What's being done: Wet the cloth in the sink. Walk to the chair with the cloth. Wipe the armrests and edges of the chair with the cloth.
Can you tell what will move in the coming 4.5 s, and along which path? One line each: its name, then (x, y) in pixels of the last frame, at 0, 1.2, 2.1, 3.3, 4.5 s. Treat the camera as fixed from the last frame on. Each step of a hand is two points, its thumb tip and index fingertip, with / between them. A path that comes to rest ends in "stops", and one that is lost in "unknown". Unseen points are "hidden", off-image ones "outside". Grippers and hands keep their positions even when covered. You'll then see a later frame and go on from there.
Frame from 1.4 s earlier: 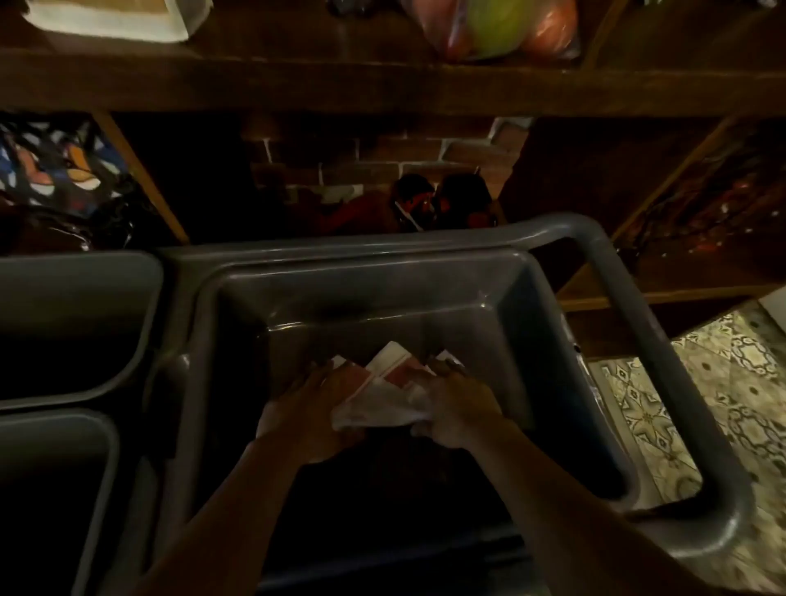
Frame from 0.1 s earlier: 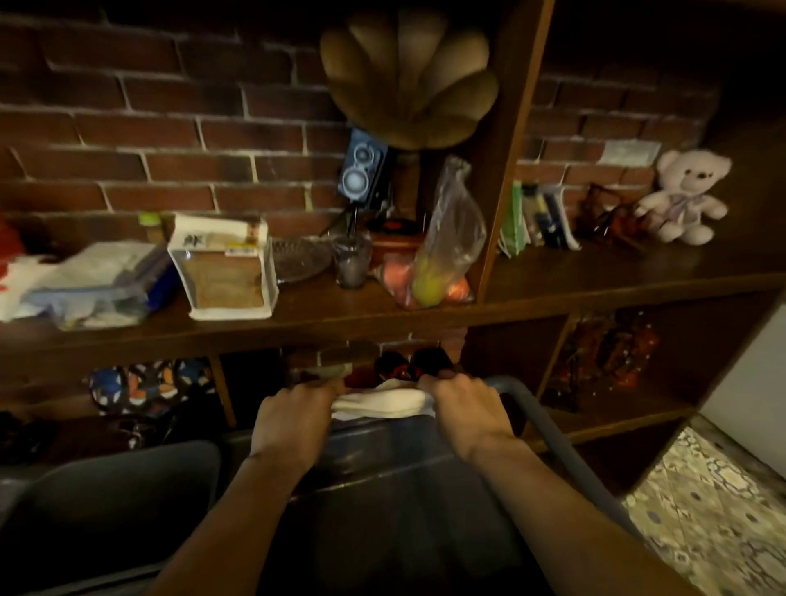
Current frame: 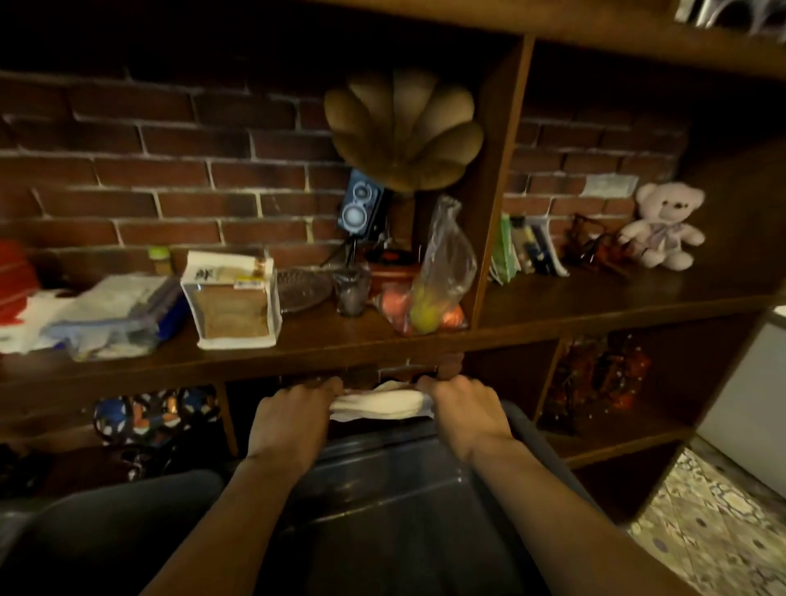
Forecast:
white cloth with pink stripes: (382, 402) outside outside outside outside
left hand: (325, 407)/(343, 387) (709, 349)/(750, 339) outside outside outside
right hand: (438, 406)/(416, 384) outside unknown

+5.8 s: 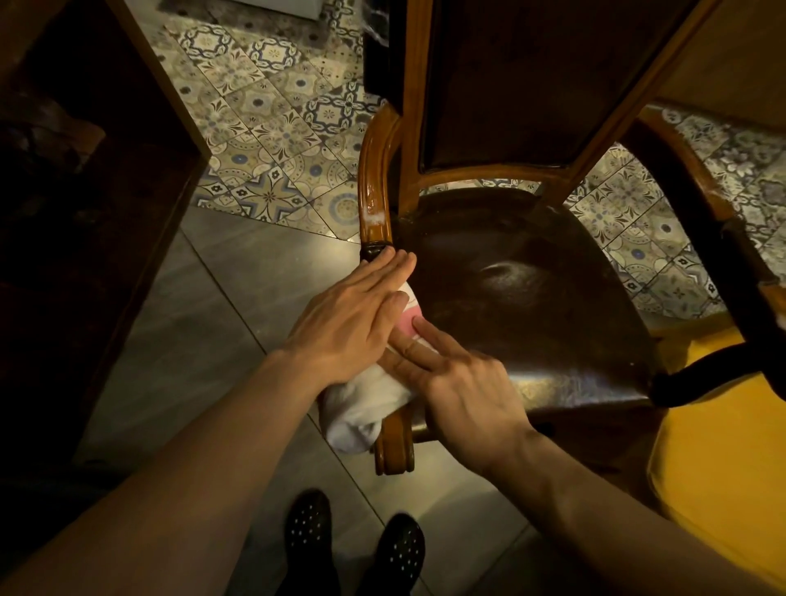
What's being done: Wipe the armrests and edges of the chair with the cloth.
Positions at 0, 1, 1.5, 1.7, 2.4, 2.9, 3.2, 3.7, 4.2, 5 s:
white cloth with pink stripes: (372, 375) (395, 379) (498, 184) (366, 174) (358, 158) (359, 212) (364, 247) (386, 274) (486, 302) outside
left hand: (400, 289)/(411, 251) (407, 288)/(415, 252) (422, 310)/(414, 259) (421, 309)/(415, 261) (420, 317)/(412, 255) (416, 308)/(408, 257) (416, 317)/(408, 277) (401, 313)/(387, 268) (456, 295)/(478, 268) outside
right hand: (408, 403)/(375, 339) (481, 397)/(440, 348) (531, 247)/(528, 178) (433, 240)/(400, 161) (396, 196)/(342, 123) (390, 235)/(343, 181) (406, 264)/(356, 213) (418, 287)/(376, 260) (514, 325)/(486, 274) outside

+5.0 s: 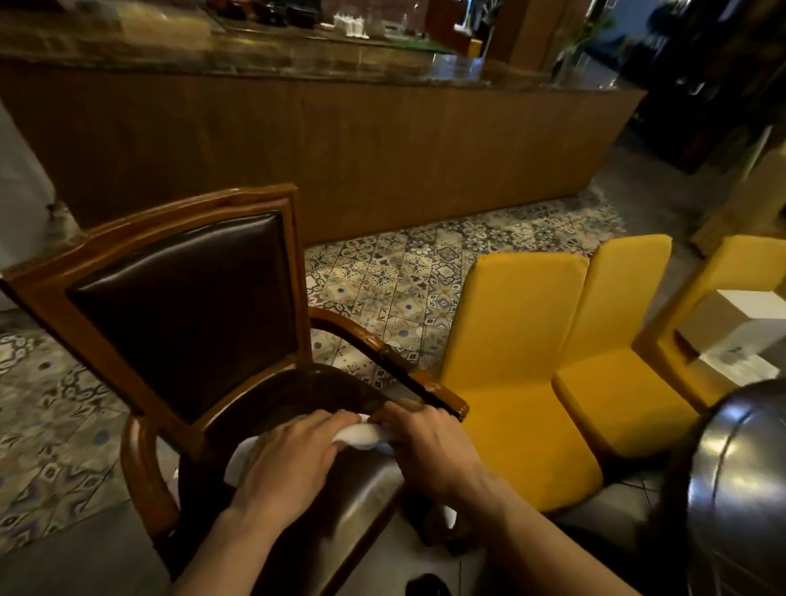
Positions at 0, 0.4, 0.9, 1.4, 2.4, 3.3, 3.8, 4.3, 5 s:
white cloth with pink stripes: (362, 436) (416, 363) (416, 369) (425, 372) (448, 397) (427, 377) (365, 382) (378, 327) (337, 314)
left hand: (341, 437)/(362, 406) (408, 374)/(415, 344) (423, 392)/(422, 367) (441, 385)/(428, 364) (461, 412)/(460, 385) (435, 388)/(437, 370) (343, 407)/(345, 381) (374, 335)/(379, 317) (331, 323)/(340, 297)
right hand: (374, 445)/(367, 417) (431, 364)/(421, 352) (440, 361)/(430, 365) (435, 349)/(419, 347) (415, 348)/(387, 357) (416, 349)/(386, 356) (418, 348)/(387, 355) (417, 358)/(387, 354) (412, 358)/(386, 353)

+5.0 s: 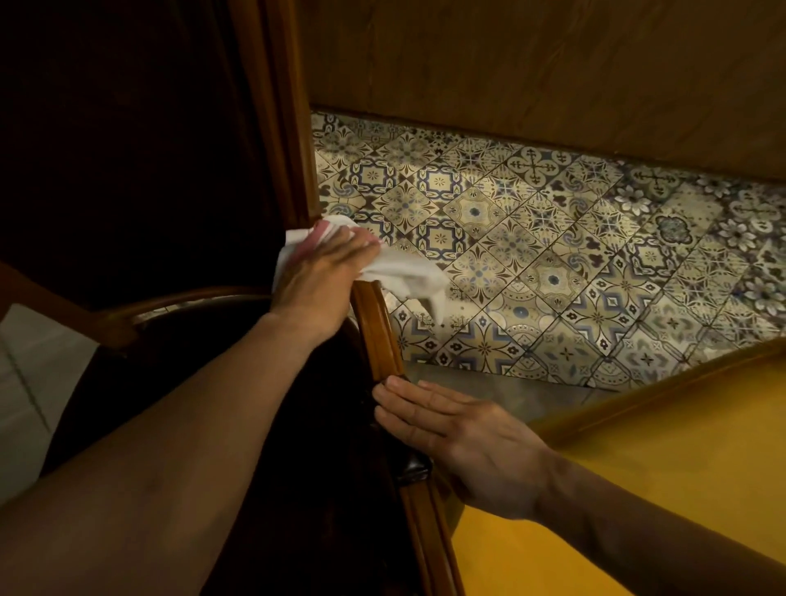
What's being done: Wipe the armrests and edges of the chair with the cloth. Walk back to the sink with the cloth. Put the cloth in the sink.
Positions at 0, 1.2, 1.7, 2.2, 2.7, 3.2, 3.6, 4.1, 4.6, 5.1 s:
white cloth with pink stripes: (354, 258) (428, 371) (401, 410) (207, 429) hidden hidden hidden hidden hidden hidden
left hand: (330, 272)/(379, 228) (419, 382)/(460, 340) (346, 423)/(404, 366) (34, 506)/(147, 363) unknown
right hand: (434, 443)/(379, 403) (453, 527)/(416, 434) (360, 544)/(389, 436) outside/(386, 507) unknown

